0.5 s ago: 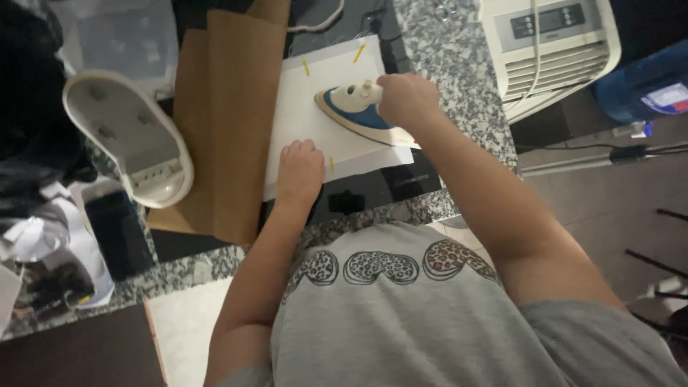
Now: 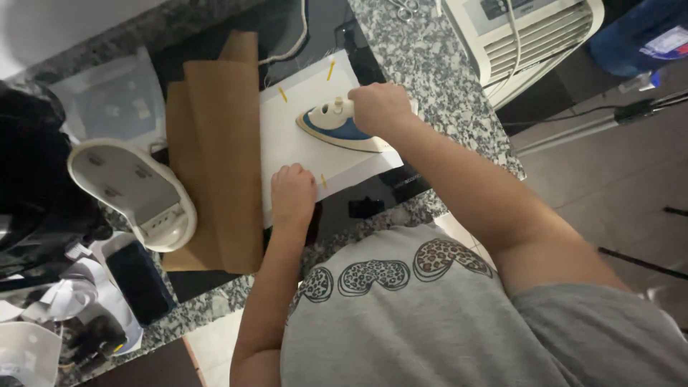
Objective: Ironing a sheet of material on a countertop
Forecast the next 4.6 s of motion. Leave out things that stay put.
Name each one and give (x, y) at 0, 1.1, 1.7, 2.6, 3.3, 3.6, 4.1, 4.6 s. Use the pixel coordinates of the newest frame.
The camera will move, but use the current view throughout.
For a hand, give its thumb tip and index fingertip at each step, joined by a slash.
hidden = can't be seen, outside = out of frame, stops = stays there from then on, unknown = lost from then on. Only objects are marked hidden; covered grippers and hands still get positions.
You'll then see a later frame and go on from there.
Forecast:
left hand: (309, 182)/(308, 187) (311, 187)/(309, 188) (311, 189)/(309, 190) (307, 188)/(306, 191) (309, 195)/(307, 199) (315, 210)/(311, 218) (322, 272)/(315, 275) (344, 323)/(340, 329)
right hand: (363, 111)/(356, 111) (362, 109)/(360, 116) (362, 109)/(357, 113) (361, 107)/(358, 115) (362, 109)/(357, 112) (358, 108)/(352, 101) (360, 107)/(355, 96) (362, 113)/(355, 93)

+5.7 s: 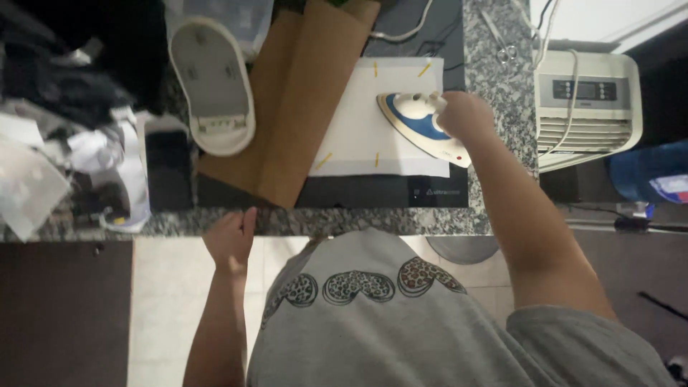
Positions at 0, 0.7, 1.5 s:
blue and white iron: (423, 125) (422, 123) (361, 58)
left hand: (254, 213)/(242, 230) (238, 208)/(232, 229) (248, 206)/(241, 222)
right hand: (441, 119)/(437, 104) (441, 118)/(439, 104) (367, 53)/(371, 51)

